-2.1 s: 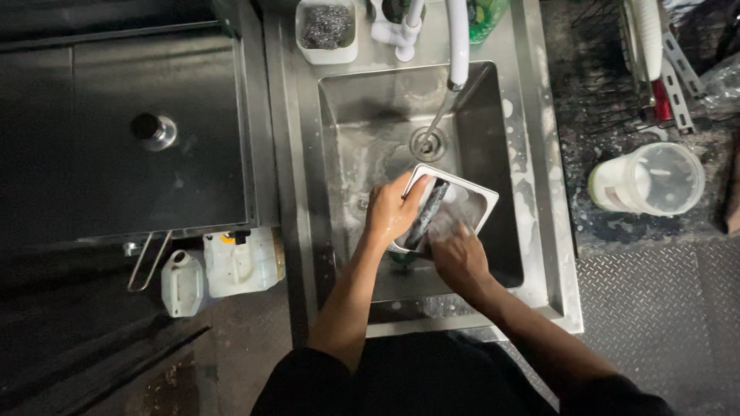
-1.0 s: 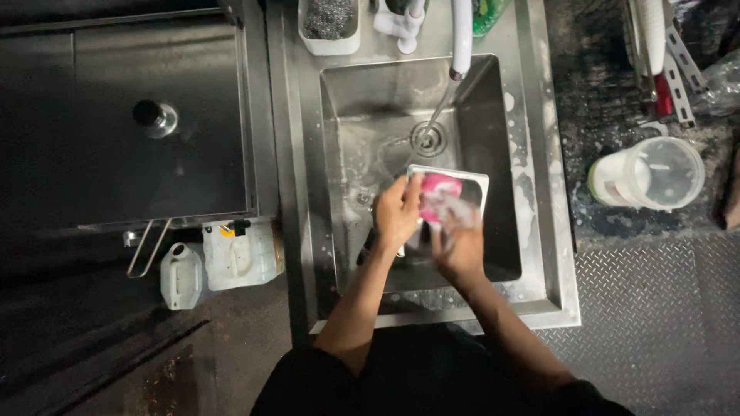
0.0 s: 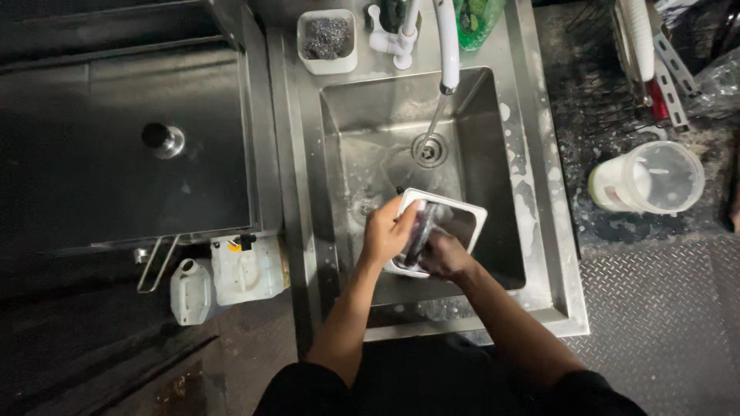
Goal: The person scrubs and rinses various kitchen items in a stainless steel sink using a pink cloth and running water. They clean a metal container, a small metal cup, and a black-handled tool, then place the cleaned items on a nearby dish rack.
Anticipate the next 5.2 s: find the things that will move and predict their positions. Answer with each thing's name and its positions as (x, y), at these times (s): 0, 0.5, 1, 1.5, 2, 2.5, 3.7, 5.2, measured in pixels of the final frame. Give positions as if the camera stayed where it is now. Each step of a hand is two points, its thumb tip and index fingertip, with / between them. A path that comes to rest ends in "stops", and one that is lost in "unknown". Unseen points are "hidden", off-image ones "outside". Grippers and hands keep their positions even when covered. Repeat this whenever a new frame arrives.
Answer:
square stainless steel container: (437, 235) (453, 234) (436, 221) (443, 220) (426, 218) (432, 217) (437, 225) (423, 214)
pink cloth: (432, 240) (443, 228) (437, 229) (428, 245) (444, 214) (447, 216) (430, 232) (415, 243)
left hand: (416, 203)/(419, 197) (419, 197)/(420, 203) (416, 189)/(413, 190) (430, 195)/(424, 192) (415, 201)/(414, 195) (405, 191)/(407, 189) (414, 200)/(416, 197) (397, 192)/(399, 190)
right hand: (423, 239)/(414, 230) (451, 204)/(427, 200) (441, 244)/(439, 231) (435, 249)/(430, 238) (448, 239)/(433, 218) (450, 234)/(446, 217) (426, 236)/(415, 235) (419, 257)/(408, 244)

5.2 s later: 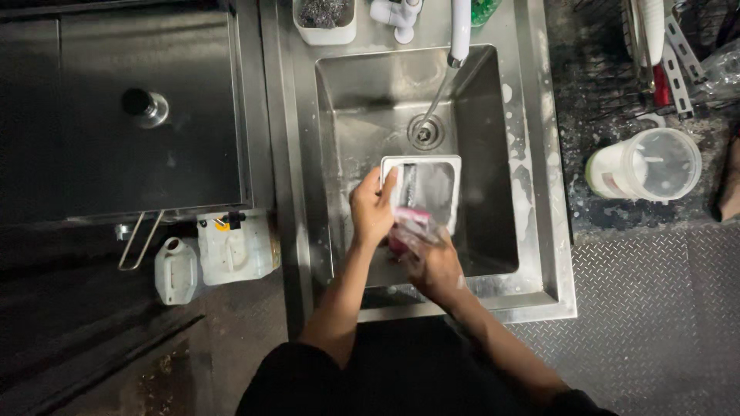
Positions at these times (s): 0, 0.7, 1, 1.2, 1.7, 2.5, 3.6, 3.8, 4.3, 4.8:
square stainless steel container: (421, 198) (385, 188) (386, 176) (387, 153) (428, 148) (420, 205) (421, 203) (417, 202) (396, 203) (415, 203)
pink cloth: (410, 228) (461, 218) (458, 221) (459, 227) (511, 168) (442, 156) (421, 200) (413, 226) (432, 188) (469, 175)
left hand: (395, 173)/(397, 171) (354, 169)/(350, 179) (370, 159)/(363, 148) (409, 148)/(406, 133) (430, 166)/(451, 154) (392, 168)/(395, 160) (422, 197)/(428, 196) (420, 211)/(426, 211) (429, 205)/(435, 207) (438, 203)/(444, 207)
right hand: (414, 242)/(403, 228) (466, 216)/(457, 211) (469, 219)/(460, 217) (475, 223)/(465, 222) (533, 175)/(522, 162) (453, 162)/(438, 147) (409, 218)/(402, 195) (410, 248)/(393, 230) (435, 191)/(430, 175) (483, 168)/(455, 162)

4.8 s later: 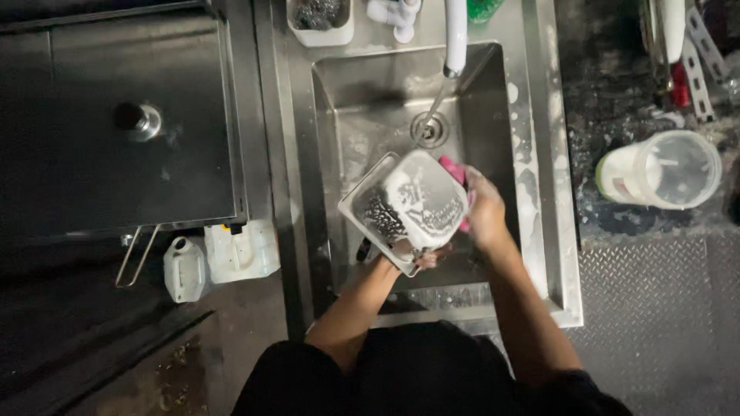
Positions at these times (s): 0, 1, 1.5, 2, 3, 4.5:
square stainless steel container: (407, 208) (431, 164) (464, 136) (443, 125) (379, 128) (382, 138)
pink cloth: (458, 180) (657, 160) stops
left hand: (431, 207)/(437, 210) (394, 154)/(386, 150) (431, 100)/(425, 96) (411, 95)/(400, 117) (352, 136)/(358, 122) (391, 168)/(410, 142)
right hand: (471, 175)/(442, 169) (527, 189)/(520, 179) (477, 163)/(485, 154) (440, 151)/(444, 133) (394, 84)/(393, 96) (383, 88)/(372, 105)

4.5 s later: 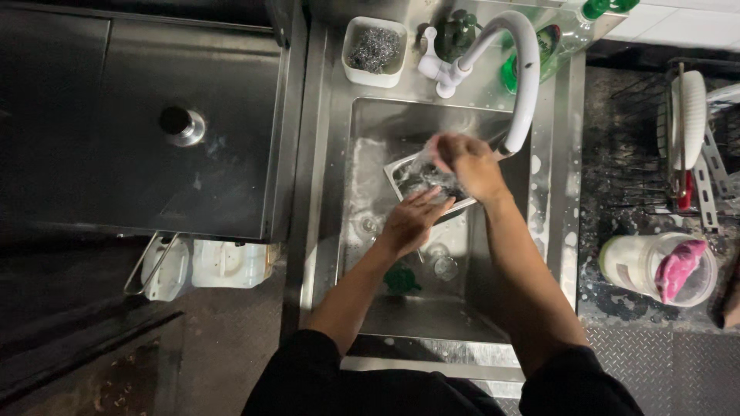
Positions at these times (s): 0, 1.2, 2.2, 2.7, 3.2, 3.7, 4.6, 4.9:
square stainless steel container: (425, 185) (402, 177) (455, 174) (461, 197) (441, 169) (420, 172) (442, 169) (465, 156)
left hand: (427, 215)/(454, 196) (364, 191)/(379, 182) (409, 167)/(406, 174) (425, 208)/(425, 215) (410, 186)/(393, 162) (393, 194)/(368, 155) (427, 193)/(438, 146) (446, 183)/(471, 138)
right hand: (446, 143)/(429, 155) (456, 148)/(446, 170) (440, 196)/(440, 182) (459, 174)/(454, 180) (472, 144)/(466, 155) (456, 145)/(446, 152) (467, 160)/(458, 175) (497, 172)/(480, 162)

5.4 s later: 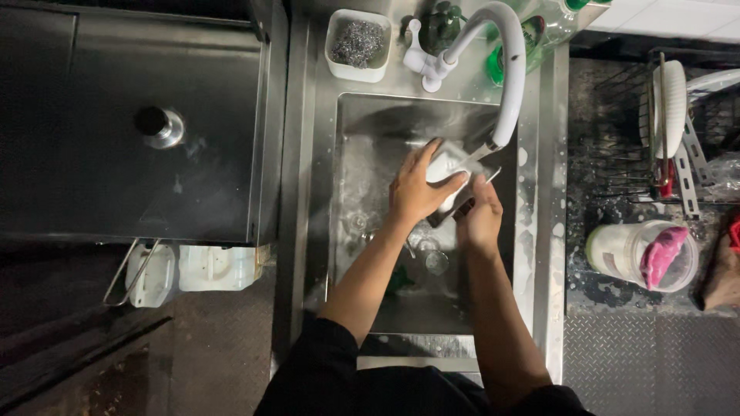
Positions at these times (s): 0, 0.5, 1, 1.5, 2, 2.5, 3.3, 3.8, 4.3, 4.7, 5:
square stainless steel container: (454, 179) (467, 192) (454, 200) (442, 183) (434, 187) (409, 174) (442, 184) (466, 186) (429, 174) (452, 220) (446, 254)
left hand: (462, 175)/(437, 137) (445, 169)/(439, 141) (407, 155)/(409, 155) (394, 147)/(415, 163) (408, 184)/(410, 180) (397, 175)/(394, 141) (407, 162)/(424, 192) (449, 165)/(424, 150) (372, 164)/(373, 166) (388, 176)/(402, 180) (396, 207)/(413, 210)
right hand: (484, 179)/(469, 169) (500, 196)/(480, 195) (503, 204)/(482, 196) (426, 226)/(428, 213) (446, 191)/(446, 188) (444, 156)/(434, 160) (434, 208)/(443, 185) (511, 182)/(492, 182) (469, 158)/(457, 165) (424, 235)/(454, 229) (497, 248)/(477, 250)

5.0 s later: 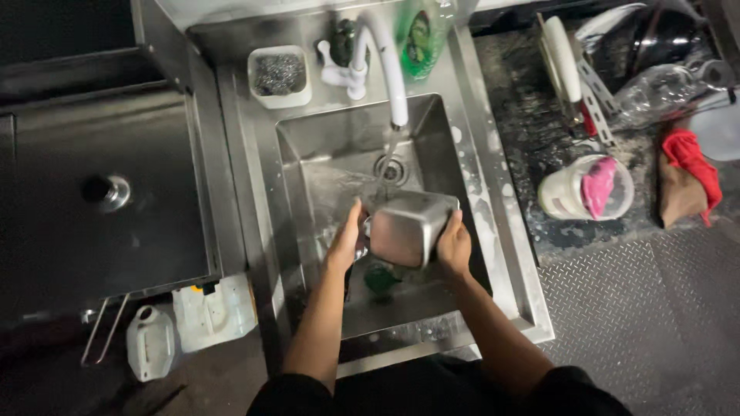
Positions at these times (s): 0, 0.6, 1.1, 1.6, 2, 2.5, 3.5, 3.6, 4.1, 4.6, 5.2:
square stainless steel container: (412, 229) (482, 205) (625, 43) (586, 45) (592, 46) (614, 49) stops
pink cloth: (598, 186) (598, 186) (598, 186) (598, 186) (598, 186) (598, 186) (598, 186) (598, 186) (572, 194) (662, 195) (427, 186)
small metal cup: (375, 227) (375, 227) (375, 227) (375, 227) (375, 227) (376, 231) (391, 180) (393, 181) (396, 207) (421, 189) hidden
left hand: (356, 202)/(375, 202) (378, 243)/(381, 242) (389, 271)/(390, 269) (383, 272)/(386, 273) (371, 255)/(373, 255) (389, 235)/(372, 220) (380, 170)/(394, 174) (384, 173)/(396, 180) (381, 194)/(402, 191) (400, 175)/(424, 170) (401, 184)/(419, 174)
right hand: (456, 210)/(444, 219) (553, 202)/(515, 194) (683, 69)/(646, 57) (640, 55)/(608, 47) (631, 54)/(602, 41) (495, 172)/(490, 178) (567, 183)/(564, 177) (608, 181)/(610, 173) (568, 185)/(563, 172) (663, 198)/(658, 186) (430, 190)/(419, 176)

